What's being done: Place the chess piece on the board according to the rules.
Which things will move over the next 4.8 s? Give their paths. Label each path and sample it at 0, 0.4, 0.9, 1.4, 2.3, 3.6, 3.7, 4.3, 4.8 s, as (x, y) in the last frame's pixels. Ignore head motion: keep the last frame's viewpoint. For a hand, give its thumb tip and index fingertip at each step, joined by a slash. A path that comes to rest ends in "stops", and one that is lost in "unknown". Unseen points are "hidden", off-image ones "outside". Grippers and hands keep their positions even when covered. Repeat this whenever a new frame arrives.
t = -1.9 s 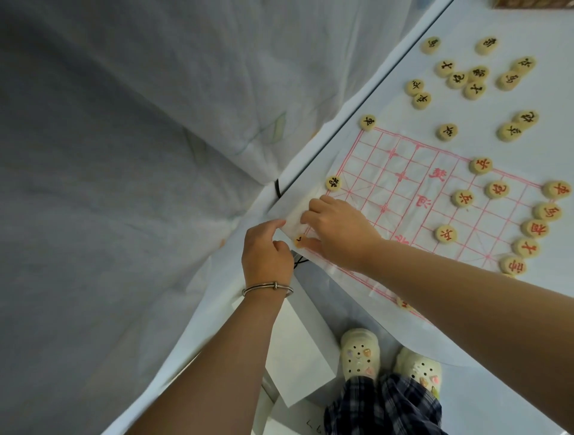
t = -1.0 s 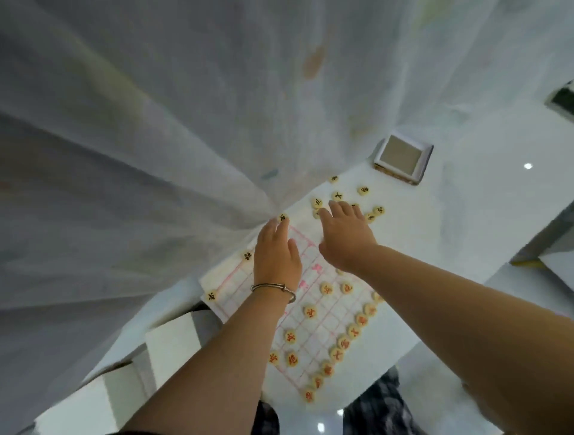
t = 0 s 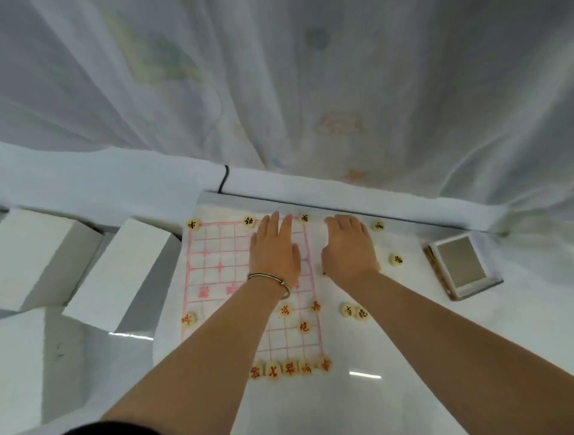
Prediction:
black soldier chess piece: (345, 233) (345, 233) (345, 233) (344, 227) (338, 275) hidden hidden hidden (399, 295)
left hand: (294, 239)/(287, 208) (322, 225)/(319, 198) (320, 218)/(325, 196) (307, 245)/(312, 221) (311, 295)/(310, 265) (324, 284)/(324, 261) (325, 284)/(326, 262) (338, 290)/(340, 270) (333, 294)/(336, 274)
right hand: (331, 244)/(327, 219) (350, 208)/(342, 202) (353, 215)/(338, 207) (345, 228)/(339, 218) (335, 276)/(331, 271) (350, 308)/(342, 300) (351, 309)/(341, 301) (395, 286)/(391, 275) (406, 304)/(398, 293)

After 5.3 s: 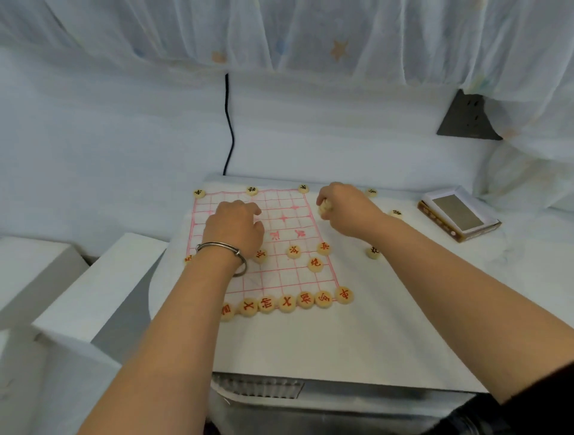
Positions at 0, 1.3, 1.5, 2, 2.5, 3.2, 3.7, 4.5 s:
black soldier chess piece: (325, 206) (292, 203) (290, 209) (293, 196) (262, 211) (271, 198) (276, 199) (233, 212)
black soldier chess piece: (323, 209) (290, 206) (288, 211) (290, 198) (259, 214) (269, 208) (275, 203) (231, 218)
black soldier chess piece: hidden (285, 207) (284, 213) (284, 199) (253, 216) (265, 216) stops
left hand: (258, 216)/(259, 205) (242, 208)/(243, 199) (239, 206)/(239, 197) (249, 216)/(247, 205) (230, 223)/(224, 212) (233, 219)/(227, 209) (228, 216)/(222, 206) (200, 231)/(199, 218)
right hand: (329, 209)/(320, 203) (285, 216)/(281, 209) (283, 224)/(279, 215) (279, 209)/(277, 195) (249, 227)/(256, 214) (253, 206)/(271, 199) (263, 209)/(268, 198) (219, 219)/(220, 210)

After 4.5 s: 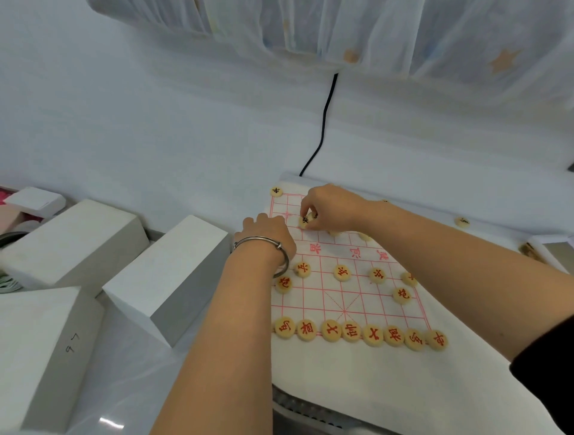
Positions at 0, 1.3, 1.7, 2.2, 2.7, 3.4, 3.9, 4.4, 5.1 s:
black soldier chess piece: (309, 217) (294, 218) stops
black soldier chess piece: (304, 223) (319, 222) stops
left hand: (282, 234)/(279, 219) (269, 224)/(265, 213) (303, 211)/(302, 199) (319, 216)/(312, 208) (344, 221)/(329, 208) (331, 258)/(351, 232) (332, 285)/(340, 275) (341, 301)/(350, 279) (401, 323)/(419, 306)
right hand: (300, 224)/(299, 215) (306, 194)/(305, 194) (371, 211)/(363, 204) (376, 213)/(374, 216) (389, 212)/(389, 218) (418, 259)/(395, 237) (409, 298)/(387, 294) (424, 308)/(395, 297) (499, 336)/(456, 313)

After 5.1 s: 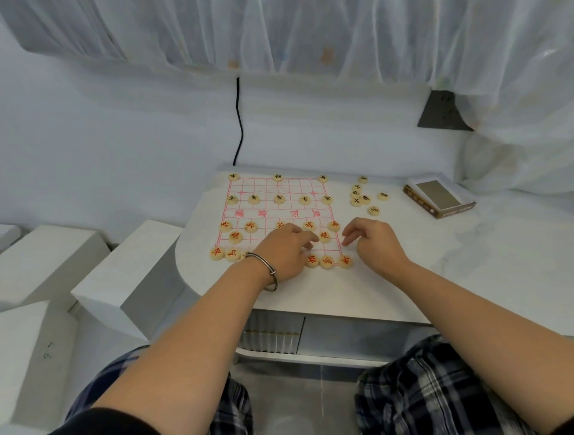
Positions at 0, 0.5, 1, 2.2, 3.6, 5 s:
black cannon chess piece: (355, 194) (355, 194) (355, 194) (355, 194) (355, 194) (379, 169)
left hand: (302, 247)/(317, 235) (312, 252)/(324, 245) (307, 252)/(321, 237) (210, 281)/(224, 280) (264, 227)/(276, 227) (331, 197)/(336, 191)
right hand: (369, 241)/(344, 234) (374, 248)/(349, 242) (367, 242)/(344, 231) (275, 251)/(254, 237) (310, 224)/(289, 212) (368, 168)/(370, 169)

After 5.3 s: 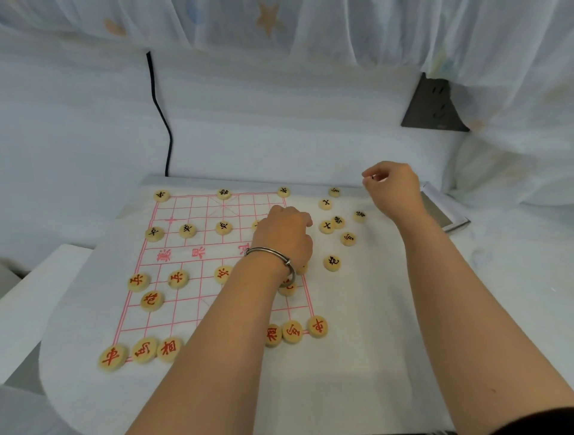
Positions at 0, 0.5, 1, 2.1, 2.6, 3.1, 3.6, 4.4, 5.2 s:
black cannon chess piece: (377, 178) (371, 195) (338, 248) (273, 196) (175, 200) (171, 215) stops
black cannon chess piece: (332, 263) (332, 263) (332, 262) (273, 207) (272, 209) stops
black horse chess piece: (335, 192) (335, 192) (335, 192) (335, 192) (335, 192) (335, 192) (335, 192) (335, 192) (335, 203)
left hand: (301, 229)/(310, 214) (301, 226)/(310, 211) (293, 241)/(302, 225) (172, 227)/(183, 205) (122, 228)/(129, 209) (129, 224)/(134, 204) (180, 217)/(190, 195) (267, 217)/(272, 197) (305, 222)/(307, 197)
right hand: (370, 175)/(363, 173) (363, 198)/(366, 195) (332, 260)/(329, 250) (273, 204)/(267, 192) (173, 211)/(171, 200) (167, 223)/(167, 212) (252, 178)/(253, 182) (338, 159)/(323, 161) (354, 195)/(341, 198)

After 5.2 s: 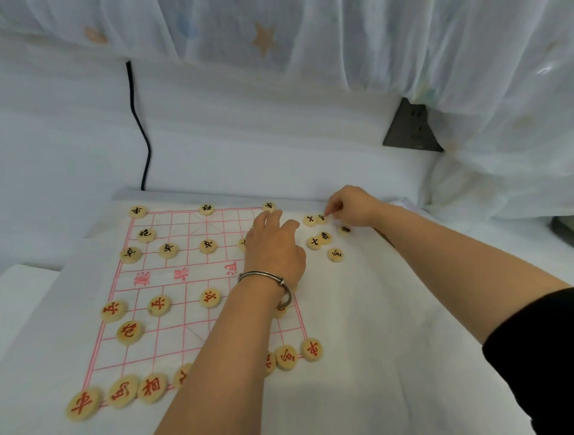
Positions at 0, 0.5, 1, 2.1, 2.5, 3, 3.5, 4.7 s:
black elephant chess piece: (345, 230) (346, 237) (338, 244) (254, 191) (244, 196) (175, 199) (174, 211) (174, 211)
black elephant chess piece: (325, 238) (325, 238) (325, 238) (248, 195) (236, 206) hidden hidden (237, 206)
left hand: (295, 240)/(295, 214) (297, 238)/(297, 212) (293, 237)/(294, 213) (220, 220)/(219, 201) (173, 219)/(172, 203) (128, 225)/(128, 209) (145, 224)/(147, 208) (257, 233)/(262, 210)
right hand: (339, 210)/(326, 213) (346, 240)/(340, 233) (336, 249)/(333, 242) (256, 192)/(248, 190) (239, 205)/(232, 191) (169, 211)/(171, 196) (174, 207)/(176, 192) (324, 226)/(320, 222)

